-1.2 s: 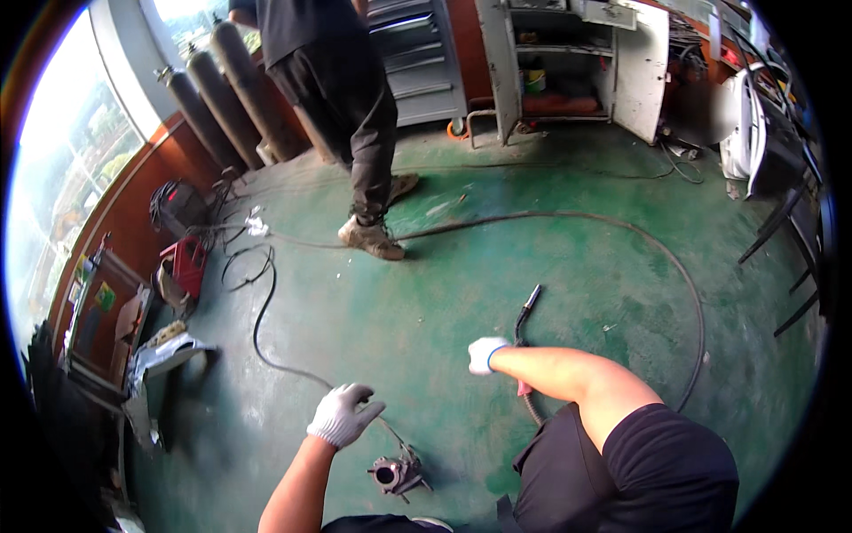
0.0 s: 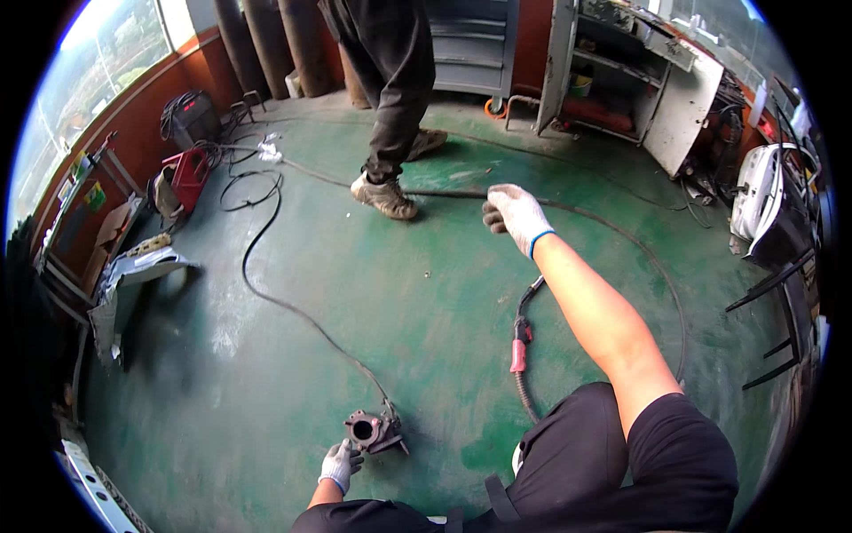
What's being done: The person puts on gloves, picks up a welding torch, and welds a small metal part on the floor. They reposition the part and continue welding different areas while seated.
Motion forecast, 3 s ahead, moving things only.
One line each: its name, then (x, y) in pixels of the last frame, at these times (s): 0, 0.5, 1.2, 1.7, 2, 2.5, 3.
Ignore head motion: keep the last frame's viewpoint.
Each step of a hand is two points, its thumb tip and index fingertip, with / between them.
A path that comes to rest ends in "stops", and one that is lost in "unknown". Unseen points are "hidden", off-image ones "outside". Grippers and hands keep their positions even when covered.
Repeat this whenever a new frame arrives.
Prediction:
silver combination wrench: hidden hidden hidden hidden (412, 85) (409, 195) (391, 410)
left hand: (346, 439)/(351, 443) (346, 436)/(354, 441) (345, 434)/(353, 439) (349, 434)/(354, 435) (349, 435)/(355, 435) (353, 435)/(361, 436) (350, 421)/(347, 416)
right hand: (490, 194)/(487, 192) (479, 172)/(475, 177) (528, 135)/(522, 131) (489, 67)/(483, 64) (414, 57)/(394, 66) (392, 234)/(382, 232) (397, 411)/(410, 409)

